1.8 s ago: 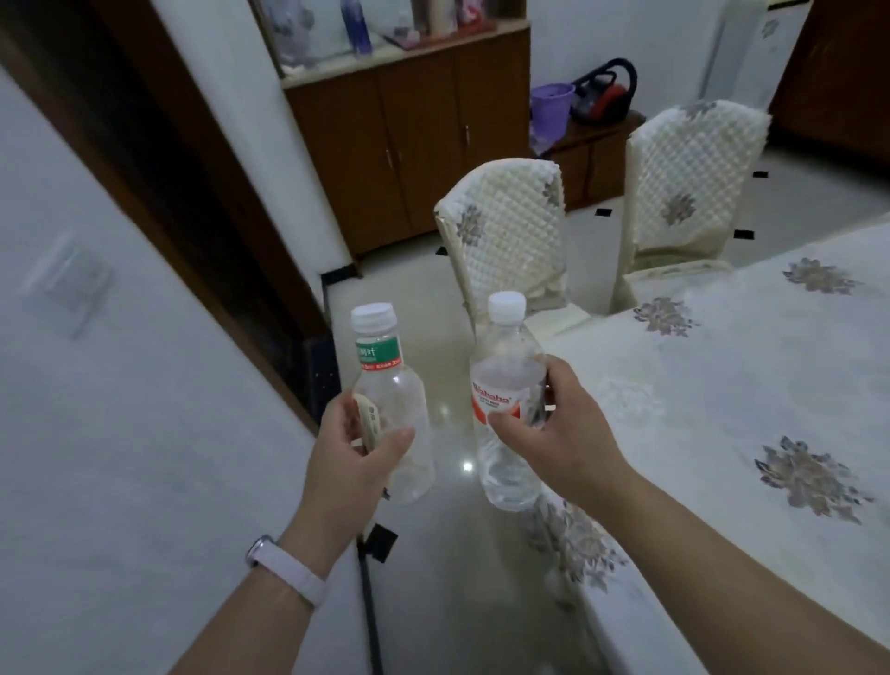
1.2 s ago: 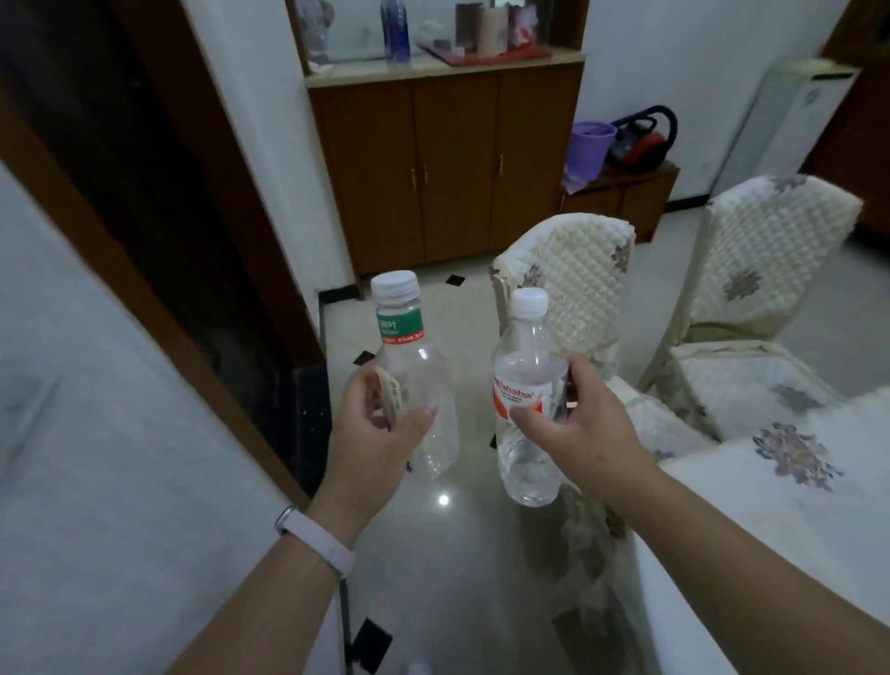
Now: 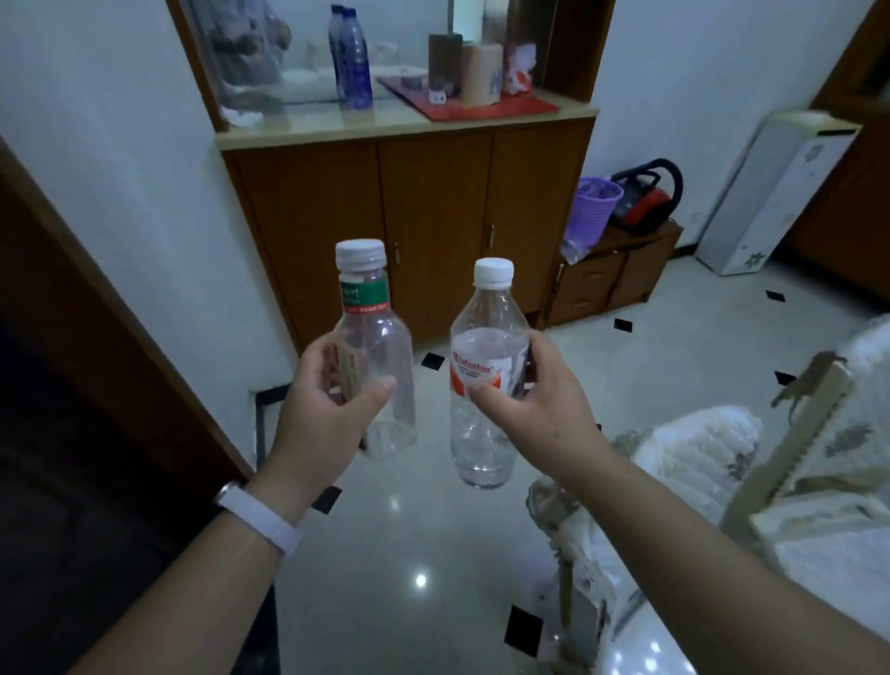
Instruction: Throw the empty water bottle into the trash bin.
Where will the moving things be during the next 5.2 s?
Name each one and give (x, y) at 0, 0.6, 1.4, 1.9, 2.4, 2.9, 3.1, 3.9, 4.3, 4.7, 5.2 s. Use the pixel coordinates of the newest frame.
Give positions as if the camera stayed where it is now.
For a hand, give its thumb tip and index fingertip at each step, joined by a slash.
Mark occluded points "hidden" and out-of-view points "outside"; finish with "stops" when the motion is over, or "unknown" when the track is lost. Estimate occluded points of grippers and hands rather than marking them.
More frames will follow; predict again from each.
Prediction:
clear water bottle with red and white label: (487, 373) (428, 241) (627, 196) (684, 187) (733, 160) (813, 170) (868, 159) outside outside outside outside
clear bottle with green neck label: (373, 353) (379, 227) (578, 179) (645, 173) (704, 143) (783, 154) (830, 143) outside outside outside outside
left hand: (390, 378)/(362, 331) (382, 240)/(377, 216) (577, 192)/(579, 171) (645, 176)/(647, 173) (702, 149)/(706, 141) (778, 161)/(788, 148) (824, 153)/(834, 136) outside outside outside outside
right hand: (464, 383)/(489, 345) (414, 248)/(437, 226) (615, 199)/(635, 190) (673, 188)/(693, 185) (724, 159)/(744, 156) (803, 169)/(822, 168) (857, 157)/(878, 157) outside outside outside outside

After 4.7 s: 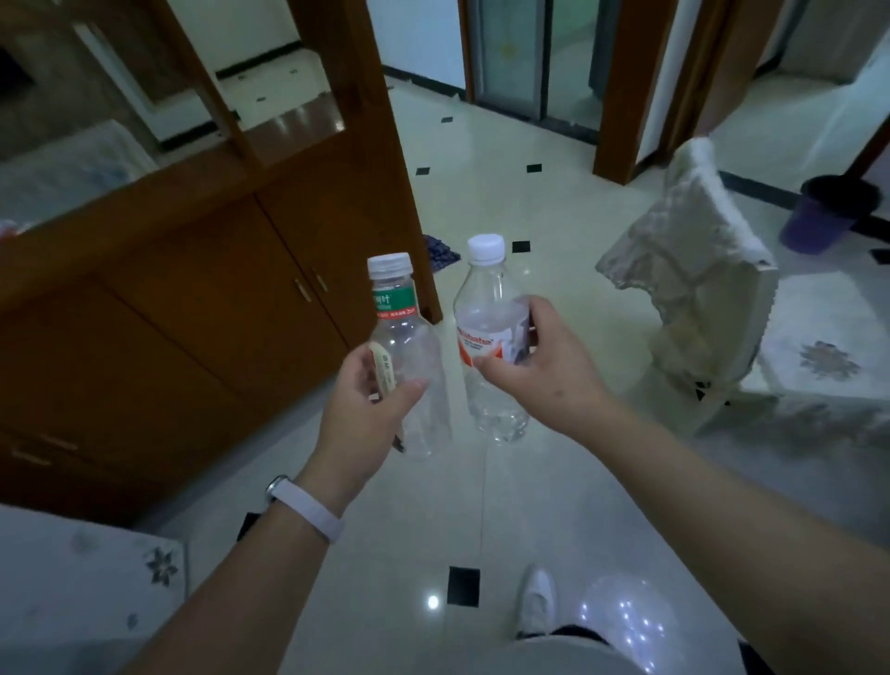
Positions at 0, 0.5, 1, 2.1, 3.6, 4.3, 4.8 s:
clear water bottle with red and white label: (492, 340) (533, 209) (529, 99) (711, 15) outside outside outside
clear bottle with green neck label: (407, 358) (459, 248) (490, 147) (645, 75) (858, 31) outside (874, 132)
left hand: (421, 376)/(397, 340) (464, 229)/(450, 205) (476, 118)/(467, 99) (650, 31)/(653, 12) outside outside outside
right hand: (474, 355)/(498, 317) (520, 212)/(537, 195) (514, 101)/(535, 88) (701, 10)/(720, 3) outside outside outside

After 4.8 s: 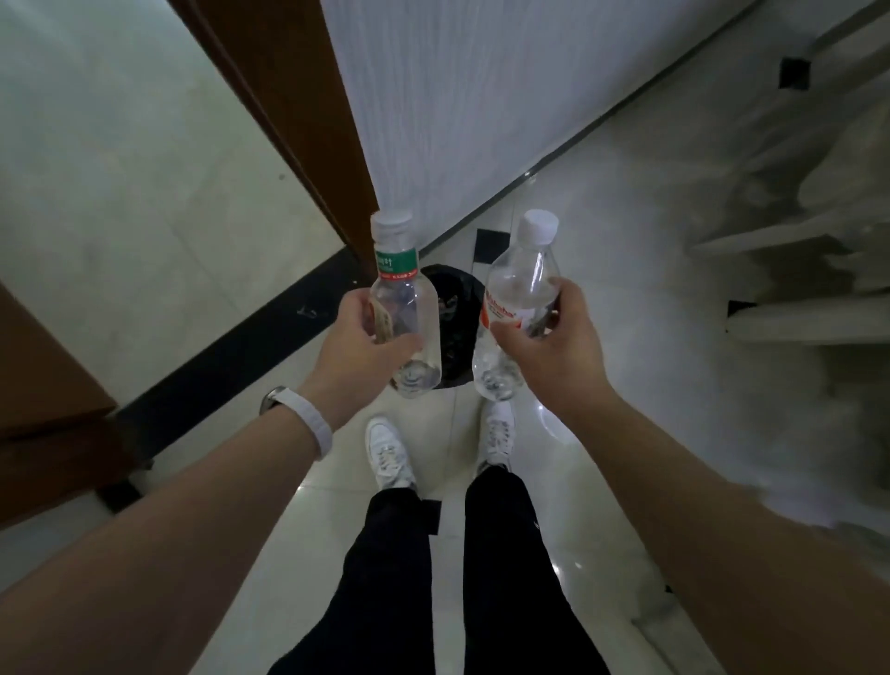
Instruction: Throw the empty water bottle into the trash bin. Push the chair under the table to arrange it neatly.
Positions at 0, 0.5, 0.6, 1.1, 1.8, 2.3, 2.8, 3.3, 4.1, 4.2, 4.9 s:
clear water bottle with red and white label: (515, 306) (467, 302) (463, 306) (470, 327) (470, 327) (470, 327) (470, 327) (470, 327) hidden hidden hidden
clear bottle with green neck label: (405, 306) (409, 311) (415, 315) (431, 322) (431, 322) (431, 322) (431, 322) (431, 322) hidden hidden hidden
left hand: (419, 334)/(387, 296) (429, 322)/(404, 305) (434, 327)/(407, 310) (435, 332)/(425, 311) (494, 276)/(490, 242) (626, 298)/(627, 203) unknown
right hand: (495, 322)/(529, 285) (455, 310)/(474, 292) (451, 315)/(468, 297) (472, 318)/(480, 301) (560, 293)/(571, 272) (828, 389)/(825, 327) unknown

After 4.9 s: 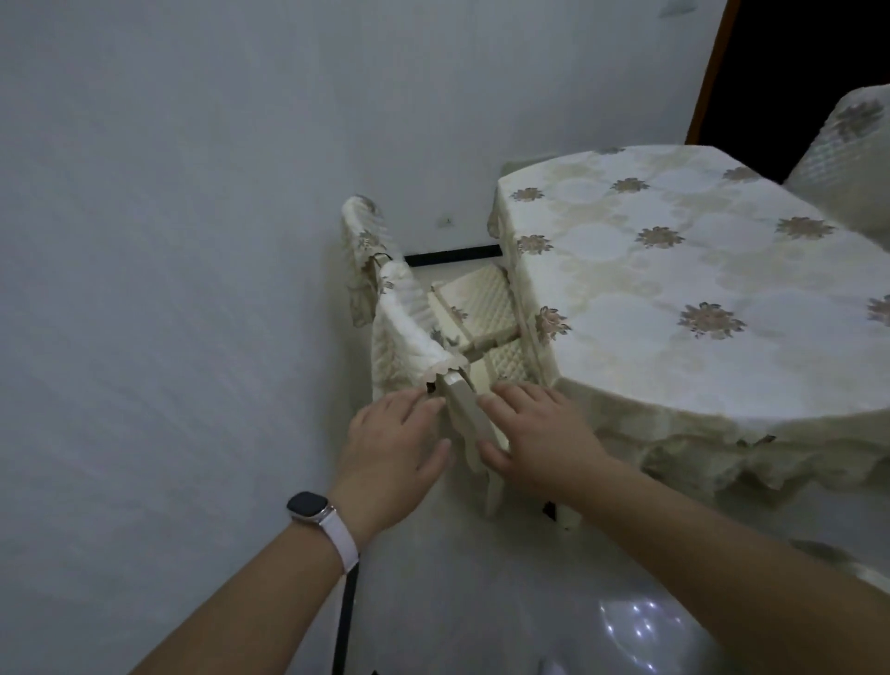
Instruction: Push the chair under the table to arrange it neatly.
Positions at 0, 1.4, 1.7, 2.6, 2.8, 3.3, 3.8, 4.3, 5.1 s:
dining chair with cream quilted cover: (428, 365) (425, 350) (427, 348) (471, 333) (474, 323) (488, 304) (496, 304) (488, 305) (508, 310)
left hand: (442, 442)/(435, 407) (387, 316)/(394, 299) (390, 311)/(397, 291) (442, 269)/(448, 254) (447, 259)/(456, 246) (461, 234)/(475, 227) (465, 229)/(477, 224) (462, 237)/(477, 232) (489, 246)/(503, 240)
right hand: (481, 443)/(492, 412) (391, 337)/(410, 327) (394, 330)/(409, 315) (445, 279)/(463, 275) (448, 266)/(468, 266) (471, 253)/(487, 257) (475, 251)/(491, 253) (467, 257)/(482, 263) (495, 269)/(511, 272)

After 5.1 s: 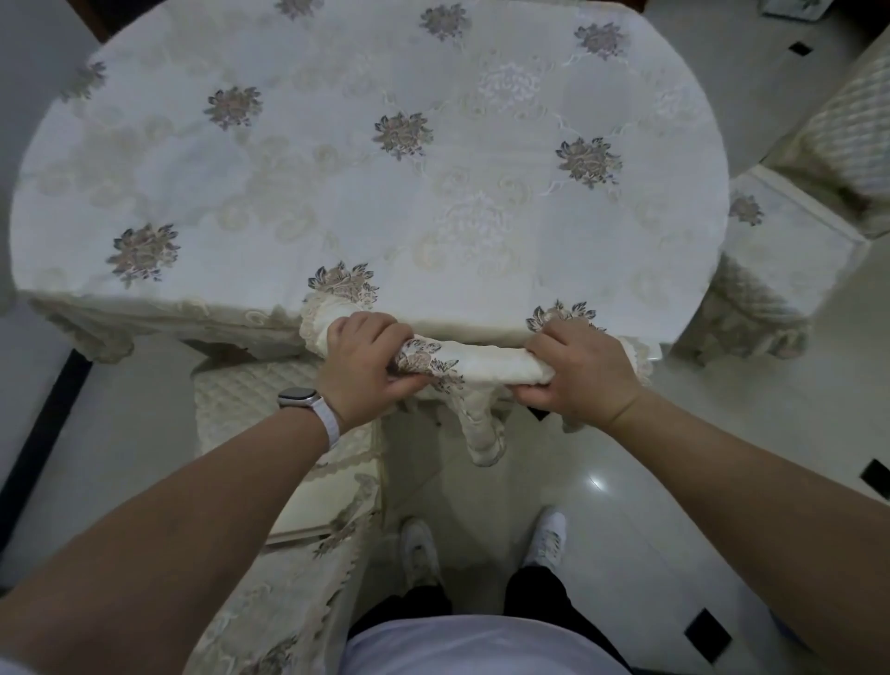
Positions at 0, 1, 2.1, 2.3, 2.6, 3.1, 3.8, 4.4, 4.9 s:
dining chair with cream quilted cover: (473, 383) (422, 345) stops
dining chair with cream quilted cover: (285, 557) (285, 557) (285, 557) outside outside outside (25, 636) (29, 523) (11, 419)
left hand: (429, 372)/(406, 340) (427, 470)/(392, 423) outside outside outside outside (10, 646)/outside (11, 500)/outside outside
right hand: (510, 377)/(532, 350) (511, 434)/(491, 379) outside outside outside outside (110, 635)/(92, 590) (77, 508)/(87, 462) (16, 399)/(36, 358)

